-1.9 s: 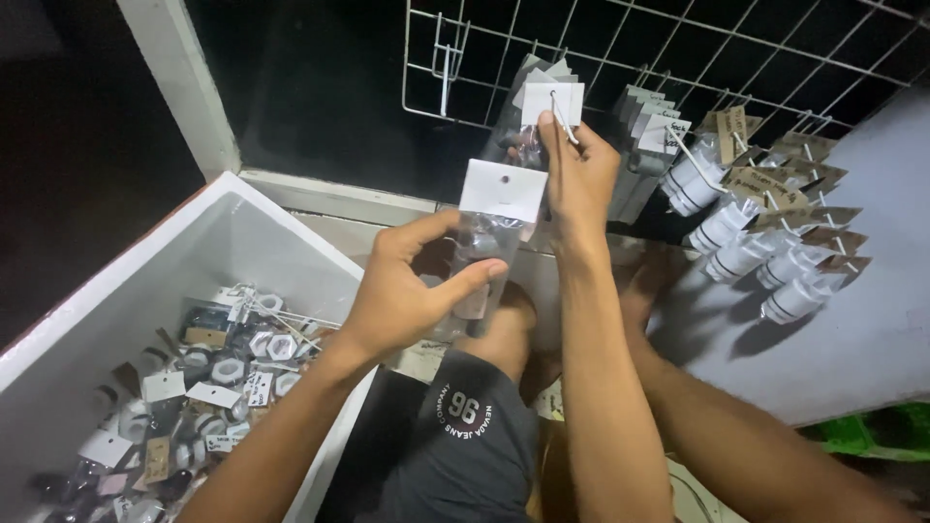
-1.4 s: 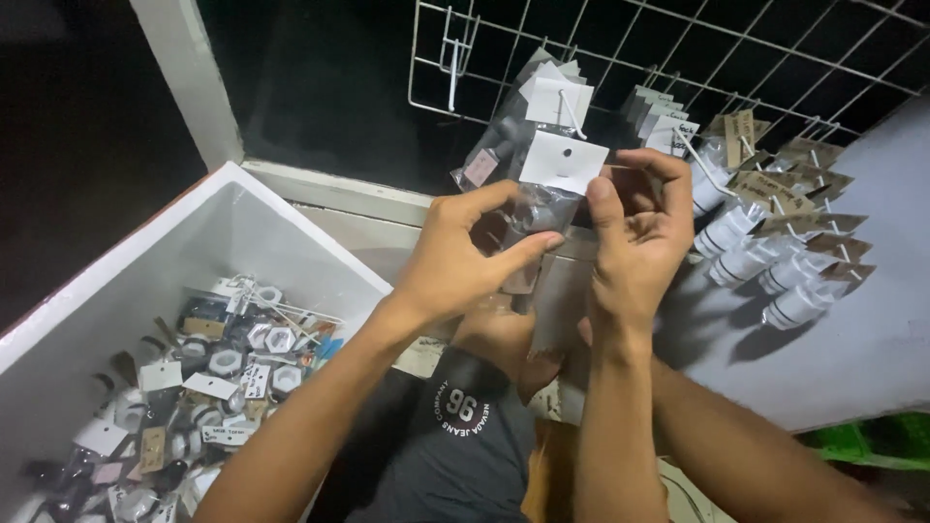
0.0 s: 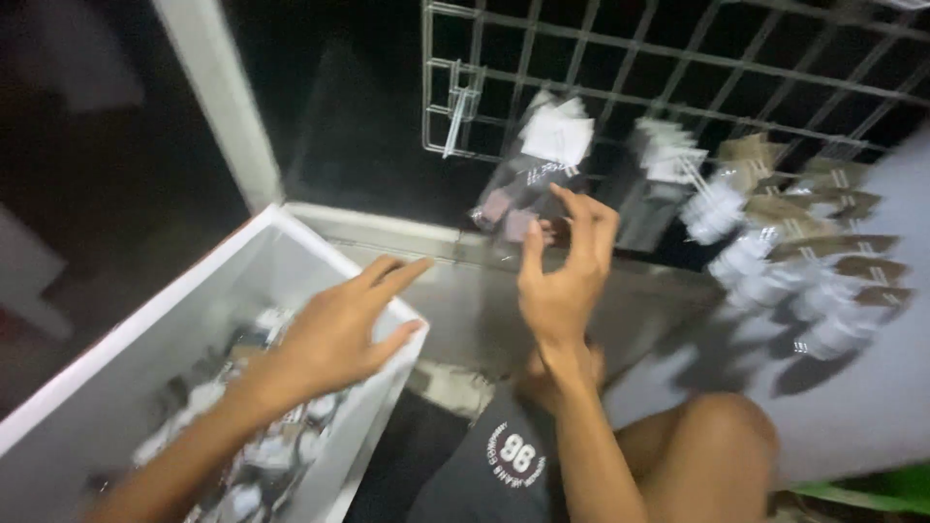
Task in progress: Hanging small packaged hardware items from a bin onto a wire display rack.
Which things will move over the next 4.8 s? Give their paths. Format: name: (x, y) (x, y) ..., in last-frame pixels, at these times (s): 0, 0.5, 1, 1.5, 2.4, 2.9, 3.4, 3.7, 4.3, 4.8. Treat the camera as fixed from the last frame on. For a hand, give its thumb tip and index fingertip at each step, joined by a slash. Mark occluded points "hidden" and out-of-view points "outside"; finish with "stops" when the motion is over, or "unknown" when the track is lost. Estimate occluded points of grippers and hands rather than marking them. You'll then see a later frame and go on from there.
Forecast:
clear packet of grey hardware with cream header card: (122, 505) (122, 505) (122, 505) outside outside outside (131, 472) (206, 436) (185, 431) (192, 417)
clear hardware packet with white card and pink label: hidden hidden hidden hidden hidden hidden (166, 482) (194, 456) (215, 404) (213, 415)
clear packet of grey hardware with white header card: hidden hidden hidden hidden hidden hidden hidden (192, 431) (194, 379) (186, 393)
left hand: (410, 328)/(427, 263) (183, 455)/(185, 442) (206, 443)/(206, 447) (186, 469)/(187, 473) outside/(163, 518) (153, 494)/outside (143, 495)/(150, 424) (163, 479)/(179, 427) (203, 412)/(202, 360) (215, 412)/(196, 365)
right hand: (534, 224)/(548, 188) (245, 490)/(227, 470) outside outside (208, 521)/(205, 490) (212, 502)/(212, 476) (257, 469)/(265, 458) (288, 447)/(301, 399) (272, 418)/(276, 381) (278, 415)/(279, 379)

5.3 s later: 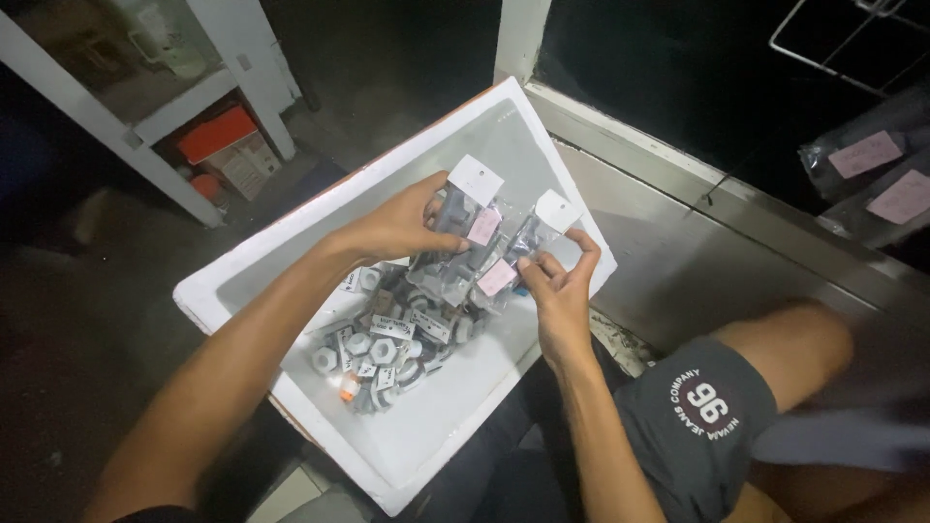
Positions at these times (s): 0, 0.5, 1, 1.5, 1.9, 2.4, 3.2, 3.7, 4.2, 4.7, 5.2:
clear packet of grey hardware with cream header card: (526, 248) (563, 238) (727, 253) outside outside outside outside outside outside outside outside
clear hardware packet with white card and pink label: (468, 250) (533, 221) (616, 229) (617, 233) (608, 236) (601, 241) (582, 245) (601, 244) (726, 241) (886, 267) outside
clear packet of grey hardware with white header card: (455, 214) (507, 177) (587, 182) (586, 186) (578, 190) (570, 200) (548, 214) (567, 210) (698, 176) (823, 197) outside
left hand: (465, 242)/(468, 198) (532, 220)/(523, 149) (606, 231)/(609, 137) (605, 242)/(612, 158) (584, 235)/(594, 156) (578, 247)/(589, 158) (559, 252)/(560, 172) (575, 249)/(584, 172) (696, 260)/(733, 149) (862, 284)/(871, 120) outside
right hand: (525, 264)/(568, 230) (555, 263)/(584, 210) (714, 270)/(746, 222) outside outside outside outside outside outside outside outside

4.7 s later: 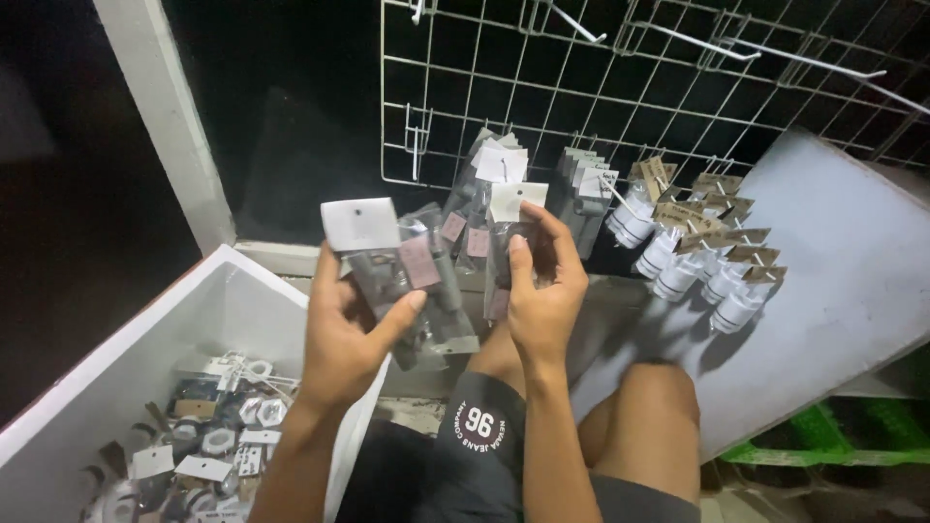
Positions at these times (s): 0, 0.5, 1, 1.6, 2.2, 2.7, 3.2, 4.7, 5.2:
clear packet of grey hardware with cream header card: (510, 250) (511, 214) (510, 195) (510, 195) hidden hidden hidden hidden hidden
clear hardware packet with white card and pink label: (433, 288) (494, 272) (485, 257) (496, 308) (507, 238) (505, 234) (492, 205) hidden hidden
clear packet of grey hardware with white header card: (378, 272) (445, 248) (426, 241) (444, 245) (452, 178) (462, 175) (437, 263) (508, 245) (504, 254)
left hand: (423, 304)/(374, 227) (497, 284)/(453, 221) (478, 267)/(430, 217) (495, 264)/(470, 263) (499, 194)/(486, 209) (492, 189)/(486, 189) (442, 228)/(488, 263) (502, 209)/(505, 219) (495, 208)/(501, 218)
right hand: (511, 244)/(521, 208) (506, 215)/(521, 175) (504, 319)/(507, 304) (509, 262)/(526, 240) (539, 198)/(550, 184) (531, 186)/(542, 180) (529, 215)/(533, 199) (535, 205)/(539, 206) (533, 207)/(537, 208)

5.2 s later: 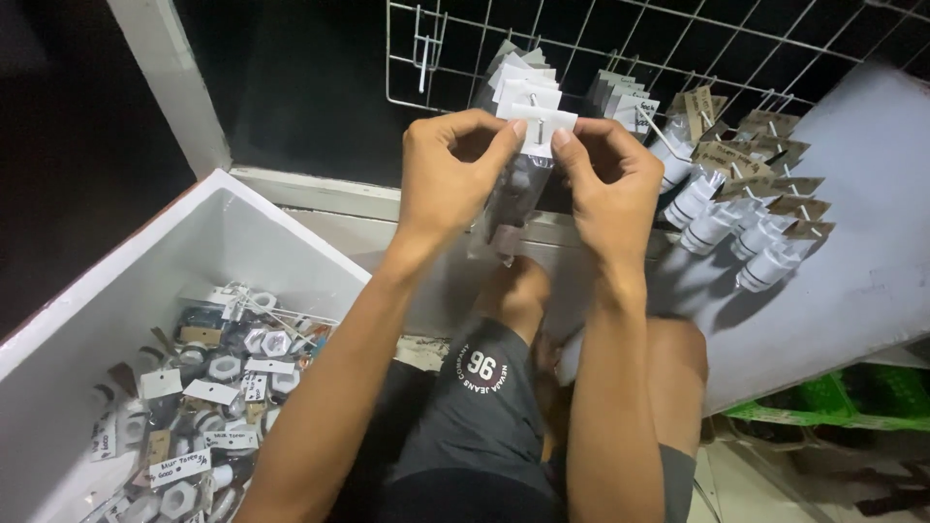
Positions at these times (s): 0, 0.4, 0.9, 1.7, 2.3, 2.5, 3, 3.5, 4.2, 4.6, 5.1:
clear packet of grey hardware with white header card: (522, 180) (518, 176) (504, 142) hidden hidden hidden hidden hidden hidden hidden hidden
small clear hardware packet with white header card: hidden hidden hidden hidden hidden hidden hidden hidden (241, 392) (282, 353) (278, 355)
left hand: (518, 124)/(523, 136) (512, 109)/(509, 124) (410, 170)/(406, 164) (181, 399)/(191, 392) (186, 506)/(196, 491) (169, 478)/(165, 469) (184, 480)/(219, 445) (215, 380)/(217, 361) (215, 392)/(228, 386) (210, 365)/(216, 366) (194, 405)/(207, 386)
right hand: (559, 128)/(562, 130) (550, 118)/(549, 119) (547, 151)/(555, 140) (275, 467)/(254, 440) (280, 466)/(264, 442) (286, 456)/(263, 437) (279, 458)/(264, 441) (286, 452)/(266, 435) (267, 413)/(271, 361) (280, 385)/(285, 372) (278, 386)/(286, 368)

